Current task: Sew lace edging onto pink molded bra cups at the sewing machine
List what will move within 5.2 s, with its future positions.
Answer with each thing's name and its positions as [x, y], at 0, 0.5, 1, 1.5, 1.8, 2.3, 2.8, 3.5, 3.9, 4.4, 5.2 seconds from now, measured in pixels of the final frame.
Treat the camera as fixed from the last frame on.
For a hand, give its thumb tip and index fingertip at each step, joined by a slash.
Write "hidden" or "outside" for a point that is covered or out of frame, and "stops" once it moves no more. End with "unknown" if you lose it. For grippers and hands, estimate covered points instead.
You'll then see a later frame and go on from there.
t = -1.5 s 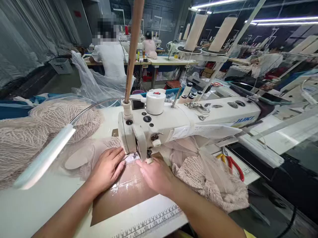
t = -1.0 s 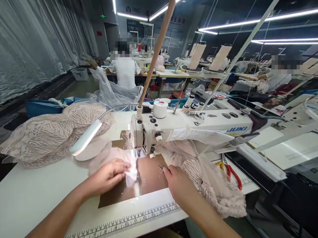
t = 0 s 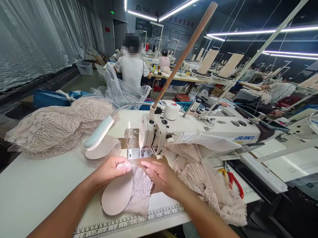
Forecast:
pink molded bra cup with lace: [122, 192] [123, 197] [123, 201] [124, 205] [128, 200] [131, 195] [136, 190] [133, 185] [131, 188] [130, 193] [131, 195]
small dark metal thread snips: [143, 167] [141, 171] [143, 173] [140, 173] [144, 172] [146, 170] [147, 165] [147, 160] [149, 170] [147, 167] [143, 172]
left hand: [133, 169]/[129, 172] [136, 173]/[123, 180] [137, 177]/[122, 181] [139, 179]/[129, 185] [123, 180]/[128, 172] [136, 174]/[134, 175] [135, 170]/[135, 176] [131, 173]/[125, 177] [128, 178]/[127, 181] [137, 170]/[132, 175] [140, 174]/[131, 182]
right hand: [148, 171]/[140, 163] [138, 175]/[134, 171] [139, 178]/[137, 174] [134, 178]/[134, 166] [143, 178]/[142, 180] [142, 175]/[146, 179] [140, 170]/[145, 175] [143, 166]/[145, 173] [143, 178]/[144, 177] [141, 169]/[139, 166] [139, 175]/[136, 172]

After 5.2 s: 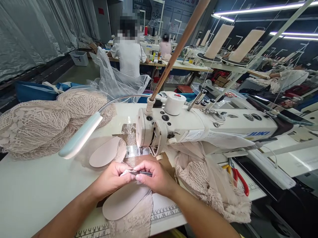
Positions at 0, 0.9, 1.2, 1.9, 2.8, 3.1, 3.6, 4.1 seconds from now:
pink molded bra cup with lace: [127, 201] [140, 195] [157, 200] [161, 209] stops
pink molded bra cup with lace: [105, 153] [105, 161] [97, 183] [89, 208] [109, 205] [112, 204] [115, 207] [104, 205]
small dark metal thread snips: [141, 173] [140, 192] [153, 190] [133, 175] [136, 166] [137, 172] [134, 174] [135, 168]
left hand: [137, 176]/[128, 185] [115, 156]/[116, 142] [117, 162]/[116, 155] [114, 173]/[110, 178] [127, 175]/[126, 181] [127, 174]/[122, 181] [126, 182]/[123, 186] [114, 173]/[111, 179]
right hand: [137, 177]/[133, 174] [149, 191]/[148, 193] [163, 191]/[162, 197] [123, 184]/[122, 172] [136, 165]/[130, 165] [132, 178]/[128, 170] [126, 178]/[126, 170] [127, 175]/[128, 172]

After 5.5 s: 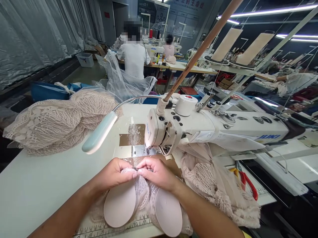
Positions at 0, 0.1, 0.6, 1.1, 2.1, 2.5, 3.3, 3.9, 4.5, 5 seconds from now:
pink molded bra cup with lace: [121, 201] [121, 201] [122, 205] [129, 186] [134, 172] [136, 173] [140, 174] [138, 178] [137, 174] [135, 170]
small dark metal thread snips: [140, 169] [141, 170] [137, 166] [154, 163] [150, 173] [151, 169] [157, 169] [150, 173] [149, 169] [151, 172]
left hand: [138, 173]/[123, 177] [137, 174]/[125, 178] [140, 176]/[129, 179] [133, 162]/[128, 168] [141, 169]/[146, 160] [138, 175]/[146, 163] [145, 186]/[161, 180] [142, 172]/[146, 160] [142, 169]/[147, 157] [135, 169]/[149, 160]
right hand: [139, 172]/[137, 170] [139, 174]/[138, 171] [138, 169]/[140, 168] [151, 164]/[154, 166] [158, 173]/[152, 169] [158, 170]/[155, 166] [161, 166]/[157, 164] [158, 173]/[152, 169] [156, 168]/[154, 167] [158, 171]/[155, 171]

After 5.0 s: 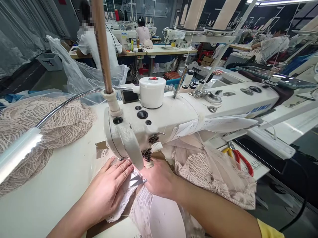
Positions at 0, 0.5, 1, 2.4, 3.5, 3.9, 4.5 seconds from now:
pink molded bra cup with lace: [117, 185] [114, 179] [112, 174] [107, 168] [106, 169] [107, 168] [106, 166]
small dark metal thread snips: [138, 180] [139, 181] [137, 177] [139, 181] [137, 182] [139, 182] [141, 174]
left hand: [117, 184]/[133, 168] [120, 177]/[133, 167] [121, 173]/[132, 164] [123, 177]/[134, 167] [129, 179]/[137, 171] [129, 179]/[135, 169] [128, 176]/[137, 166]
right hand: [146, 177]/[143, 177] [145, 177]/[137, 172] [143, 176]/[142, 175] [146, 176]/[135, 168] [144, 177]/[135, 169] [143, 175]/[137, 168] [144, 170]/[140, 167]

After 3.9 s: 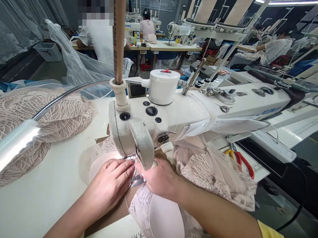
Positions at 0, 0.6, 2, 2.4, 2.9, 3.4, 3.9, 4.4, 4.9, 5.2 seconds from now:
pink molded bra cup with lace: [107, 165] [106, 163] [106, 162] [105, 161] [105, 215] [109, 236] [114, 220] [114, 220] [113, 223] [113, 225]
small dark metal thread snips: [139, 180] [141, 172] [139, 177] [140, 171] [143, 173] [134, 183] [140, 177] [137, 176] [120, 183] [119, 185]
left hand: [130, 177]/[136, 167] [129, 174]/[139, 164] [125, 176]/[133, 167] [124, 172]/[124, 161] [112, 188]/[113, 165] [121, 197]/[116, 194] [111, 185]/[110, 191] [110, 184]/[114, 191] [112, 187]/[113, 193] [112, 189]/[114, 193]
right hand: [144, 173]/[138, 166] [145, 168]/[140, 165] [148, 173]/[136, 161] [146, 169]/[136, 163] [139, 177]/[132, 173] [125, 192]/[124, 188] [131, 182]/[132, 186] [130, 181]/[127, 165] [126, 186]/[119, 172] [126, 188]/[118, 175]

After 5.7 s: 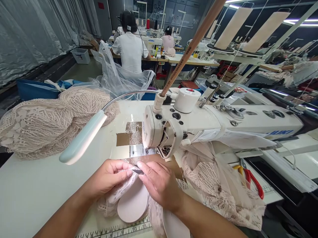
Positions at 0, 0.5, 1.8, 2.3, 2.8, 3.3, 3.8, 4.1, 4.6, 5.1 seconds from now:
pink molded bra cup with lace: [132, 199] [132, 200] [131, 201] [131, 201] [132, 200] [132, 201] [129, 197] [127, 196] [128, 201] [133, 208]
small dark metal thread snips: [138, 171] [144, 170] [139, 169] [139, 170] [141, 171] [149, 169] [154, 168] [147, 172] [149, 168] [146, 174]
left hand: [134, 171]/[130, 180] [131, 169]/[129, 176] [134, 170]/[137, 175] [135, 170]/[132, 179] [135, 172]/[132, 181] [136, 170]/[130, 180] [135, 165]/[132, 177] [134, 164]/[134, 172] [139, 170]/[137, 178] [127, 162]/[116, 166]
right hand: [143, 175]/[138, 162] [143, 173]/[140, 161] [144, 173]/[140, 162] [144, 174]/[140, 163] [144, 176]/[139, 165] [146, 171]/[142, 162] [151, 170]/[147, 160] [145, 177]/[141, 168] [143, 174]/[142, 161] [142, 178]/[143, 180]

